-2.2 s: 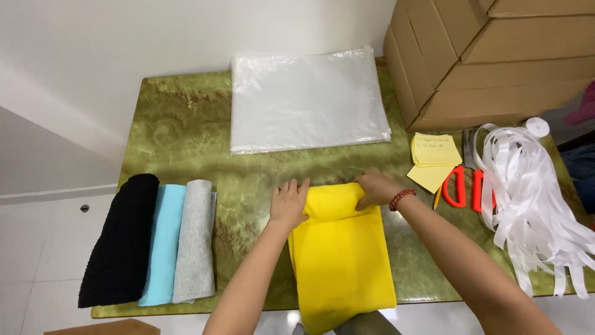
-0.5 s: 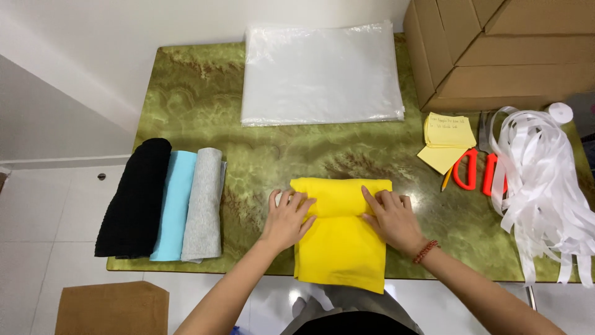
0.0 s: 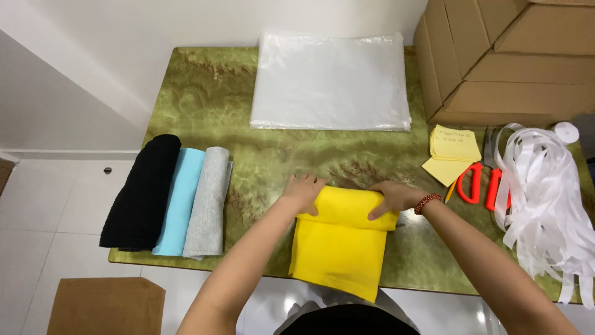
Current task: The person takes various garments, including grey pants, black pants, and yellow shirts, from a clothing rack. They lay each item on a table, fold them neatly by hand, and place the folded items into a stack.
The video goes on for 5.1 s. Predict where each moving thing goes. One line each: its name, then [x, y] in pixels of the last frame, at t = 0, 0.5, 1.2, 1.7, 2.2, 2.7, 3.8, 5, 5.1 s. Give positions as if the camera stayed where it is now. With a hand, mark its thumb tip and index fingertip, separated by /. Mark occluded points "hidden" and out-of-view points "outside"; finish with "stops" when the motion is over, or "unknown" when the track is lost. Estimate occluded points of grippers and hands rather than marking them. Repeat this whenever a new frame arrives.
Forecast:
yellow shirt: [342, 233] [340, 209] [341, 216] [336, 216] [336, 234] [307, 228] [189, 187] hidden hidden
left hand: [317, 213]/[324, 179] [309, 210]/[322, 191] [317, 219]/[321, 183] [330, 237]/[318, 201] [327, 255]/[333, 230] [304, 259]/[290, 226] [206, 235]/[182, 205] outside/[477, 333] outside
right hand: [366, 216]/[369, 194] [360, 217]/[368, 188] [354, 226]/[363, 188] [355, 223]/[350, 195] [365, 245]/[355, 217] [293, 241]/[329, 225] [187, 196]/[209, 178] outside outside

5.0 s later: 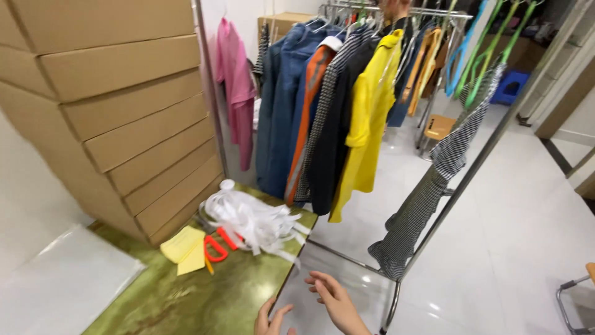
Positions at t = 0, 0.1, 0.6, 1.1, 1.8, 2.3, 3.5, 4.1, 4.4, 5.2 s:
yellow polo shirt with black trim: [369, 121] [369, 121] [369, 121] [375, 111] [380, 117] [377, 119] [366, 134] [371, 178] [372, 188] [320, 248]
silver wire hanger: hidden [388, 56] [388, 56] [388, 56] [388, 56] [388, 56] [398, 12] [398, 29] [398, 29] hidden
left hand: [293, 324]/[291, 305] [316, 302]/[317, 282] [364, 156]/[362, 139] [380, 89]/[377, 65] [395, 94]/[387, 79] [401, 89]/[389, 82] [385, 95]/[380, 98] [395, 106]/[394, 106] [396, 123]/[391, 121] [267, 245]/[282, 247]
right hand: [317, 283]/[309, 276] [344, 262]/[337, 253] [403, 154]/[396, 142] [394, 50]/[398, 36] [384, 62]/[394, 61] [388, 69]/[393, 59] [402, 4]/[390, 5] [406, 64]/[404, 60] [395, 130]/[403, 122] [320, 185]/[312, 183]

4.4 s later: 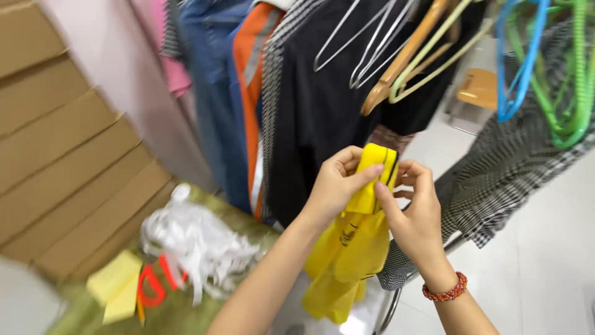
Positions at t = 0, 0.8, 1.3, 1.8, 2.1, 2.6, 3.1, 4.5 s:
yellow polo shirt with black trim: [353, 237] outside outside outside outside outside outside outside
left hand: [386, 169]/[380, 159] outside outside outside outside outside outside outside
right hand: [382, 183]/[399, 166] outside/[189, 334] outside outside outside outside outside outside

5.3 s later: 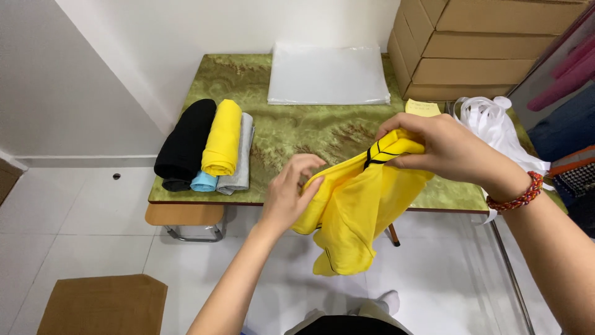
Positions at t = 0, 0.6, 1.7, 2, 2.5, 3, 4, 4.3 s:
yellow polo shirt with black trim: [361, 203] [369, 191] [388, 172] [366, 177] [352, 127] [343, 95] [323, 91] [328, 95]
left hand: [323, 180]/[325, 167] [343, 229]/[331, 215] [302, 175]/[300, 169] [289, 184]/[287, 164] [270, 125]/[262, 135] [276, 78]/[272, 81] [287, 98]/[271, 88] [289, 103]/[277, 87]
right hand: [391, 163]/[379, 139] [398, 147]/[389, 123] [471, 123]/[470, 103] [435, 106]/[430, 88] [416, 38]/[399, 19] [366, 28]/[361, 22] [326, 64]/[320, 54] [309, 87]/[306, 79]

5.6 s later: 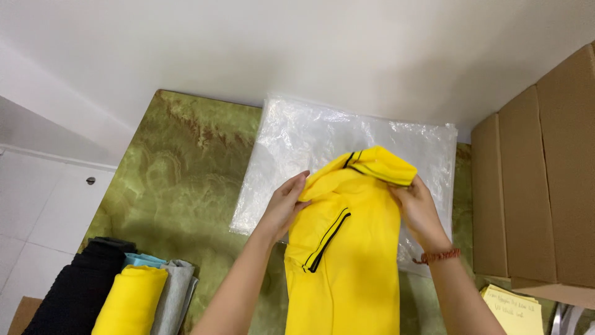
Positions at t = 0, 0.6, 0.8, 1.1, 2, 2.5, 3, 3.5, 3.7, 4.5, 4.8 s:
yellow polo shirt with black trim: [346, 244] [343, 271] [342, 273] [341, 279] outside outside outside outside outside outside outside
left hand: [309, 175]/[305, 173] [299, 212]/[297, 187] [305, 221]/[303, 188] [299, 224]/[309, 208] [304, 267]/[302, 239] [299, 319]/[309, 307] outside outside outside outside outside
right hand: [393, 186]/[390, 170] [373, 230]/[381, 204] [364, 236]/[366, 185] [378, 231]/[373, 209] [381, 282]/[383, 248] [389, 327]/[386, 306] outside outside outside outside outside

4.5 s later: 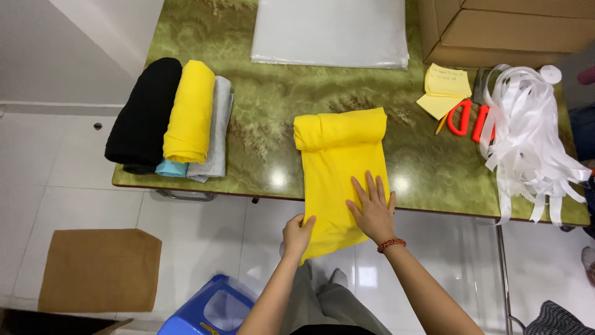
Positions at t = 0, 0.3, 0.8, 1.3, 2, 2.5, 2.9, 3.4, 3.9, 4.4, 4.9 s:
yellow polo shirt with black trim: [341, 177] [341, 174] [342, 179] [339, 165] [338, 165] [360, 220] [394, 238] [380, 258] [369, 282] [352, 290] [337, 252]
left hand: [313, 217]/[311, 217] [320, 218]/[318, 221] [314, 210]/[324, 210] [312, 217]/[305, 206] [319, 160]/[307, 135] [344, 244]/[331, 223] [369, 263]/[346, 232] [340, 275]/[325, 226] [297, 288]/[259, 268] [295, 306]/[233, 201] [285, 253]/[255, 183]
right hand: [348, 200]/[352, 179] [374, 203]/[393, 200] [372, 200]/[367, 207] [376, 186]/[384, 178] [350, 165]/[357, 133] [386, 199]/[386, 182] [442, 250]/[437, 192] [434, 238]/[448, 181] [438, 260]/[458, 213] [419, 241]/[446, 213] [404, 222]/[429, 202]

